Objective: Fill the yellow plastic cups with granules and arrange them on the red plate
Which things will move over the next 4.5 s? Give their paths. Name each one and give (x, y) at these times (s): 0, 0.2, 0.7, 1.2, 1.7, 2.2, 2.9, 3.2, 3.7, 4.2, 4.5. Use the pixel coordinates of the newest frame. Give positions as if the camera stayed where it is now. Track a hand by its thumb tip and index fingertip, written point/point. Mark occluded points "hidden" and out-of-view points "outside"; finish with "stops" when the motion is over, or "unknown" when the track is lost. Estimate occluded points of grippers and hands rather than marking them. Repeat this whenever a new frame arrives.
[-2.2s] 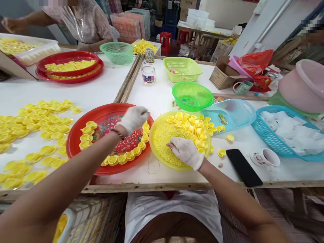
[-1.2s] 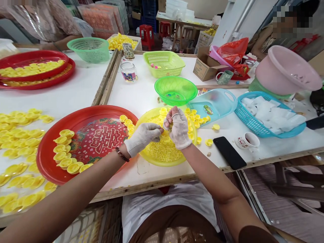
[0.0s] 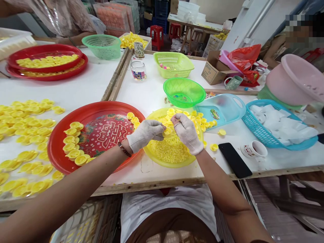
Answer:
yellow plastic cup: (167, 130) (144, 123) (84, 121) stops
yellow plastic cup: hidden hidden hidden (168, 110) (171, 128) (172, 132) (102, 110) (93, 115) stops
yellow plastic cup: hidden hidden hidden hidden hidden hidden hidden hidden (169, 117) (174, 128) (174, 130)
left hand: (168, 128)/(166, 130) (144, 121)/(142, 122) (88, 116)/(78, 120) (168, 107)/(165, 112) (172, 127)/(167, 129) (176, 129)/(170, 133) (100, 107)/(101, 108) (96, 111)/(88, 114) (169, 117)/(163, 120) (171, 130)/(169, 129) (175, 130)/(171, 131)
right hand: (174, 119)/(173, 123) (174, 124)/(173, 128) (166, 135)/(167, 136) (160, 138)/(167, 144) (187, 103)/(183, 116) (188, 105)/(185, 116) (167, 138)/(168, 139) (160, 148)/(165, 141) (169, 125)/(174, 134) (189, 103)/(184, 114) (191, 105)/(184, 115)

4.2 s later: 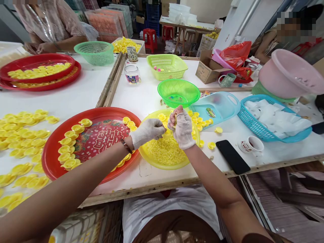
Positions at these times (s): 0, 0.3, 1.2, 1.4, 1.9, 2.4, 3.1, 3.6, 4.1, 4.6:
yellow plastic cup: (167, 131) (166, 133) (158, 131) (128, 118) (95, 118) stops
yellow plastic cup: hidden hidden hidden hidden hidden (162, 118) (168, 133) (146, 122) (150, 130) (139, 120)
left hand: (166, 132)/(164, 131) (169, 132)/(165, 134) (159, 130)/(157, 131) (126, 117)/(127, 118) (97, 112)/(94, 118) (161, 115)/(158, 116) (169, 131)/(167, 131) (146, 120)/(144, 121) (151, 127)/(151, 128) (138, 119)/(138, 120)
right hand: (181, 105)/(177, 116) (182, 106)/(177, 117) (167, 124)/(167, 131) (164, 132)/(168, 140) (154, 148)/(160, 143) (167, 124)/(168, 131) (180, 107)/(178, 116) (164, 129)/(169, 136) (153, 130)/(158, 126) (168, 136)/(164, 136)

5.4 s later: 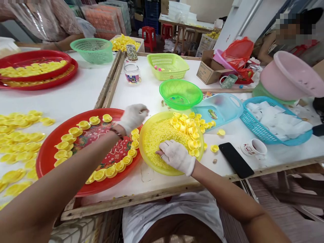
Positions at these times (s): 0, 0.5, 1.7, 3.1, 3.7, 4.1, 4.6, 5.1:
yellow plastic cup: hidden (168, 124) (167, 138) (113, 118) stops
yellow plastic cup: hidden hidden hidden (173, 120) (175, 138) (175, 141) (171, 139) (169, 138)
left hand: (147, 111)/(147, 113) (168, 123)/(165, 123) (169, 137)/(165, 136) (171, 117)/(167, 121) (174, 136)/(168, 135) (176, 139)/(170, 138) (171, 134)/(167, 135) (168, 134)/(163, 137)
right hand: (156, 152)/(162, 152) (177, 124)/(177, 133) (175, 128)/(174, 133) (159, 148)/(163, 150) (184, 111)/(183, 123) (188, 113)/(186, 122) (170, 136)/(171, 135) (172, 137)/(169, 135)

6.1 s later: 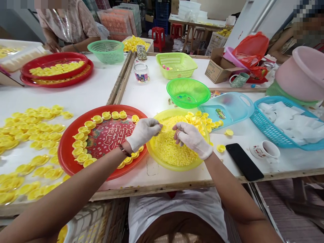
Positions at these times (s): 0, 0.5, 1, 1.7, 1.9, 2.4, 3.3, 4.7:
yellow plastic cup: (164, 128) (145, 121) (130, 116) stops
yellow plastic cup: hidden hidden hidden (180, 120) (170, 132) (180, 140) (163, 134) (133, 140)
right hand: (178, 134)/(174, 131) (178, 142)/(174, 144) (168, 156)/(167, 151) (168, 140)/(169, 143) (184, 124)/(185, 130) (191, 113)/(189, 121) (175, 130)/(178, 132) (164, 142)/(170, 147)

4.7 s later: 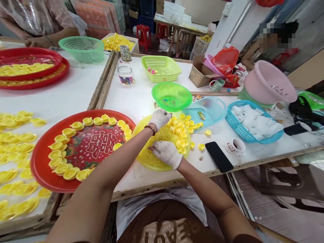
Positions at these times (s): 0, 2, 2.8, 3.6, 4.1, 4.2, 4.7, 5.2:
yellow plastic cup: hidden hidden (173, 121) (165, 138) (163, 138) (162, 137) (123, 126) (122, 133)
right hand: (149, 147)/(156, 151) (157, 138)/(161, 142) (151, 145)/(157, 150) (179, 113)/(173, 126) (172, 119)/(172, 130) (167, 124)/(167, 133) (156, 138)/(159, 142) (149, 150)/(155, 151)

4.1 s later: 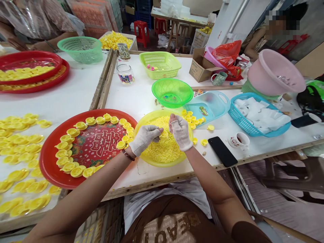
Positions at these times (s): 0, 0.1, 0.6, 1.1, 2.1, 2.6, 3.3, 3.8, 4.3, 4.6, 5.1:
yellow plastic cup: (164, 134) (163, 133) (124, 124) (124, 131) stops
yellow plastic cup: hidden hidden hidden hidden (163, 133) (160, 134) (161, 133) (116, 130) (120, 127) (122, 125) (122, 125)
yellow plastic cup: hidden hidden hidden hidden hidden hidden hidden hidden hidden (177, 124) (155, 124)
left hand: (166, 129)/(160, 135) (165, 129)/(159, 135) (123, 121)/(121, 127) (124, 124)/(123, 127) (163, 131)/(161, 133) (160, 131)/(157, 132) (160, 131)/(157, 133) (112, 127)/(112, 130) (143, 117)/(142, 120) (175, 121)/(172, 123) (156, 126)/(155, 123)
right hand: (172, 114)/(172, 125) (167, 120)/(168, 129) (157, 135)/(160, 139) (151, 146)/(157, 148) (177, 106)/(172, 119) (177, 111)/(175, 121) (179, 110)/(175, 120) (156, 139)/(158, 142) (149, 147)/(155, 147) (151, 143)/(158, 148) (173, 118)/(172, 124)

